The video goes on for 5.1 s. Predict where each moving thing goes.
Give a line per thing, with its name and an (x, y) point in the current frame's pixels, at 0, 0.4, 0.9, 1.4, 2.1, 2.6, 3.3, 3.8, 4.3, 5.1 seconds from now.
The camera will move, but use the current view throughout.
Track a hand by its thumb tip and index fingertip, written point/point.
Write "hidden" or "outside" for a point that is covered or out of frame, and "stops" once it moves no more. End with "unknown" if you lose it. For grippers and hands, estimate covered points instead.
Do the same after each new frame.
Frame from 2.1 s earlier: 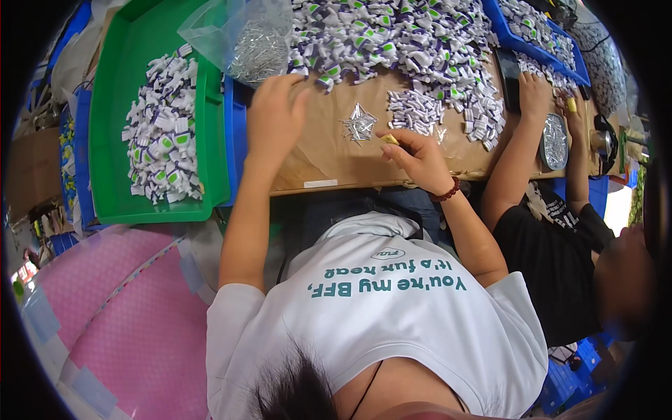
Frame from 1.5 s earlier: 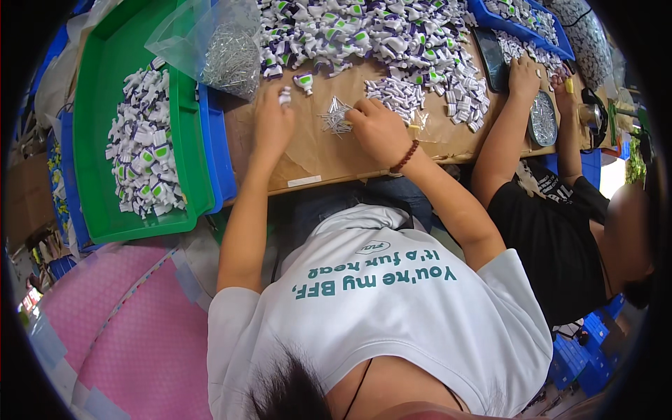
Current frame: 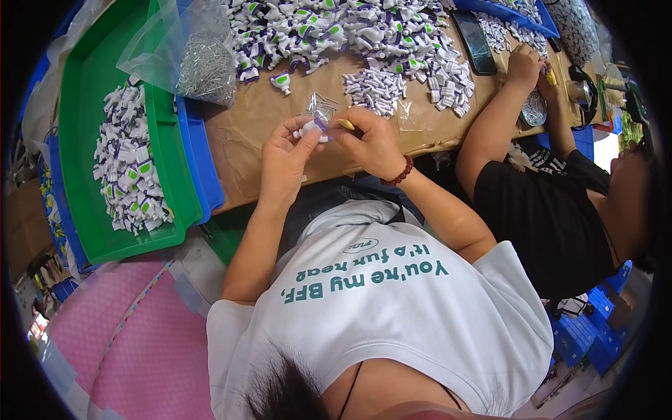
small yellow-tipped hand tool: (345, 124) (355, 89) (357, 90) (360, 90) (365, 108) (363, 139) (357, 135) (354, 153) (375, 129) (416, 93)
white, purple and green toy torso: (312, 129) (305, 130) (310, 132) (315, 126) (322, 128) (324, 137) (328, 142) (327, 144) (325, 140) (331, 135)
left hand: (314, 133)/(311, 121) (310, 131)/(308, 121) (310, 133)/(313, 123) (314, 130)/(317, 118) (319, 131)/(322, 123) (320, 138)/(325, 132) (332, 151)/(335, 136) (332, 151)/(332, 140) (325, 141)/(327, 131) (327, 134)/(334, 126)
right hand: (336, 135)/(333, 127) (349, 100)/(350, 96) (360, 80)/(358, 76) (350, 102)/(344, 95) (342, 121)/(339, 123) (358, 142)/(347, 135) (352, 141)/(345, 132) (362, 152)/(345, 140) (376, 125)/(369, 115) (394, 94)/(387, 82)

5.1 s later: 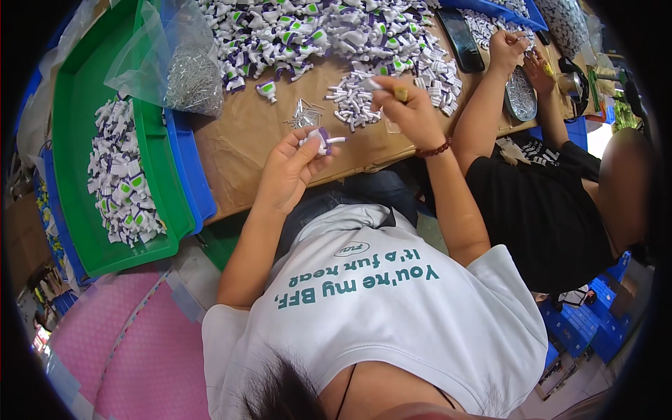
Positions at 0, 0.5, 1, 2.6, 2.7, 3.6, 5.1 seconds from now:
small yellow-tipped hand tool: (401, 94) (370, 102) (369, 107) (328, 163) (328, 163) (316, 173) (322, 137)
white, purple and green toy torso: (317, 141) (316, 138) (317, 138) (313, 153) (313, 153) (308, 167) (308, 148)
white ribbed toy leg piece: (372, 85) (332, 117) (334, 124) hidden hidden hidden hidden
left hand: (313, 140)/(320, 131) (314, 139)/(320, 130) (312, 139)/(319, 131) (302, 137)/(322, 151) (303, 139)/(323, 153) (302, 157)/(319, 163) (310, 155)/(308, 147)
right hand: (379, 96)/(372, 85) (339, 117)/(334, 105) (341, 125)/(339, 121) (333, 169)/(315, 130) (333, 170)/(314, 131) (320, 185)/(302, 157) (319, 148)/(317, 137)

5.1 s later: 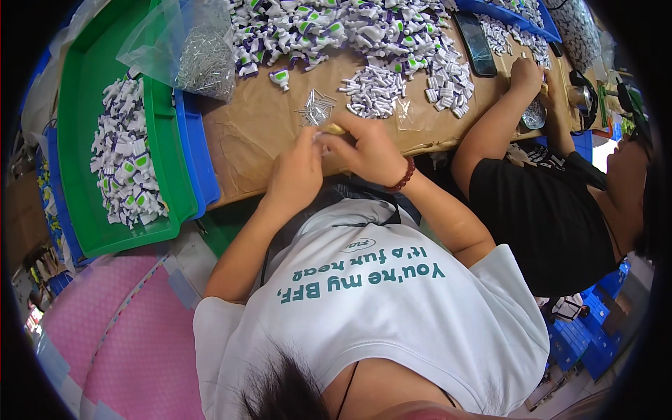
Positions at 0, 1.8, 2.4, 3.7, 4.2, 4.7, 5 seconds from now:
small yellow-tipped hand tool: (334, 128) (338, 100) (327, 91) (361, 94) (361, 96) (361, 98) (358, 103)
white, purple and green toy torso: (280, 78) (280, 79) (263, 98) (304, 116) (303, 121) (319, 117) (320, 119)
left hand: (320, 146)/(318, 138) (260, 94)/(264, 74) (271, 102)/(266, 88) (309, 121)/(309, 106) (307, 125)/(307, 114) (315, 119)/(320, 112) (314, 121)/(321, 117)
right hand: (330, 138)/(328, 127) (344, 106)/(339, 95) (332, 107)/(327, 92) (346, 103)/(344, 95) (347, 82)/(346, 75) (339, 112)/(336, 108) (340, 116)/(335, 112)

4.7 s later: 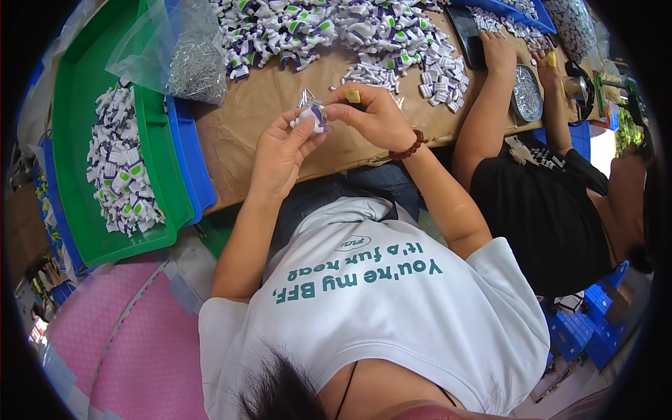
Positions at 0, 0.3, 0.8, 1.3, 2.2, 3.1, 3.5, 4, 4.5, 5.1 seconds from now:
small yellow-tipped hand tool: (353, 97) (351, 101) (346, 127) (354, 117) (371, 98) (368, 113) (353, 121) (332, 156) (327, 172) (326, 98)
white, purple and green toy torso: (311, 118) (312, 120) (310, 125) (322, 135) (315, 128) (316, 134) (314, 144) (311, 149) (318, 169) hidden
small white toy leg: hidden hidden hidden (342, 136) (337, 128) (327, 147) (329, 152) hidden hidden hidden
white ribbed toy leg piece: hidden hidden hidden hidden (332, 109) (333, 131) hidden hidden hidden hidden
left hand: (306, 120)/(312, 112) (306, 122)/(313, 117) (306, 125)/(313, 121) (323, 137)/(325, 128) (310, 128)/(317, 122) (320, 134)/(319, 128) (323, 144)/(323, 139) (300, 129)/(320, 151) (310, 154)/(323, 176) (118, 181)/(105, 172)
right hand: (331, 112)/(328, 107) (332, 115)/(327, 112) (337, 135)/(332, 126) (421, 91)/(427, 82) (341, 111)/(337, 97) (344, 132)/(342, 126) (336, 136)/(331, 126) (335, 163)/(316, 126) (329, 176)/(310, 148) (327, 111)/(320, 96)

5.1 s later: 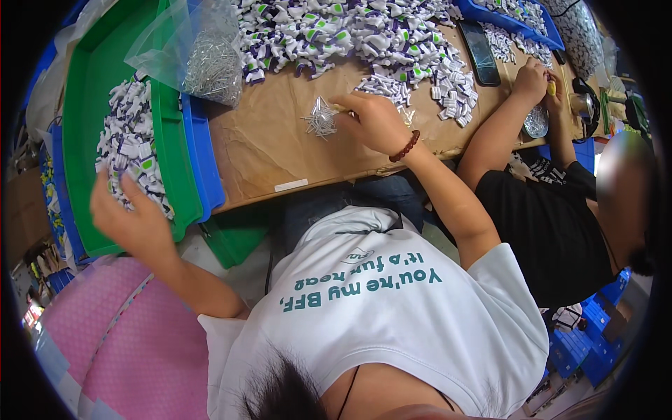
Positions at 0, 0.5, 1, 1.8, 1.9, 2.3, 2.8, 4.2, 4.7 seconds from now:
small yellow-tipped hand tool: (338, 107) (335, 125) (336, 121) (337, 114) (346, 115) (352, 133) (350, 112) (352, 129) (343, 96)
white, purple and green toy torso: hidden hidden hidden hidden hidden (293, 134) (321, 137) (304, 144) (306, 141)
left hand: (131, 176)/(118, 166) (265, 74)/(261, 51) (272, 97)/(274, 69) (256, 90)/(257, 77) (253, 91)/(253, 78) (277, 134)/(284, 128) (323, 149)/(320, 125) (307, 147)/(305, 135) (309, 143)/(311, 132)
right hand: (339, 121)/(332, 105) (342, 131)/(338, 124) (339, 127)/(334, 122) (335, 127)/(335, 118) (339, 130)/(338, 121) (337, 145)/(330, 140) (330, 122)/(329, 119) (333, 139)/(333, 130) (342, 101)/(342, 97)

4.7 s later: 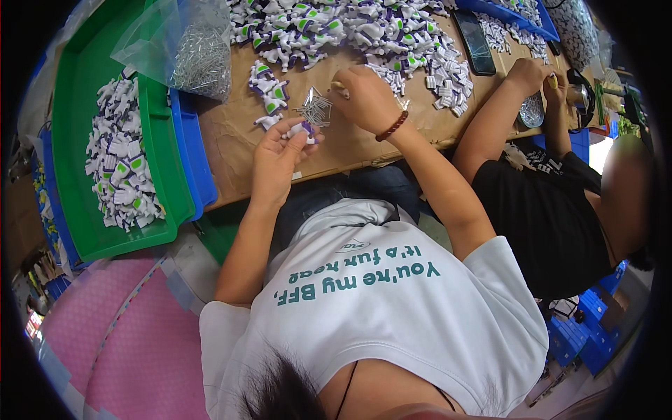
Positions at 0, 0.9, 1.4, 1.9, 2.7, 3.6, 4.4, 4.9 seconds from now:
small yellow-tipped hand tool: (338, 86) (360, 122) (374, 128) (375, 120) (377, 104) (367, 120) (331, 159) (327, 172)
white, purple and green toy torso: (300, 132) (316, 129) (323, 132) (329, 140) (324, 128) (322, 140) (315, 146) (316, 165)
small white toy leg: hidden hidden (340, 135) (349, 139) (343, 128) (335, 151) hidden hidden
white ribbed toy leg piece: hidden hidden hidden hidden (340, 113) (338, 135) hidden hidden
left hand: (304, 133)/(305, 123) (307, 132)/(317, 129) (323, 132)/(326, 126) (331, 142)/(331, 133) (317, 127)/(323, 124) (327, 144)/(324, 136) (308, 131)/(326, 152) (314, 156)/(340, 161)
right hand: (337, 91)/(336, 87) (338, 134)/(329, 126) (359, 128)/(351, 123) (430, 86)/(430, 79) (345, 116)/(342, 107) (347, 134)/(343, 127) (335, 167)/(316, 127) (332, 178)/(313, 154)

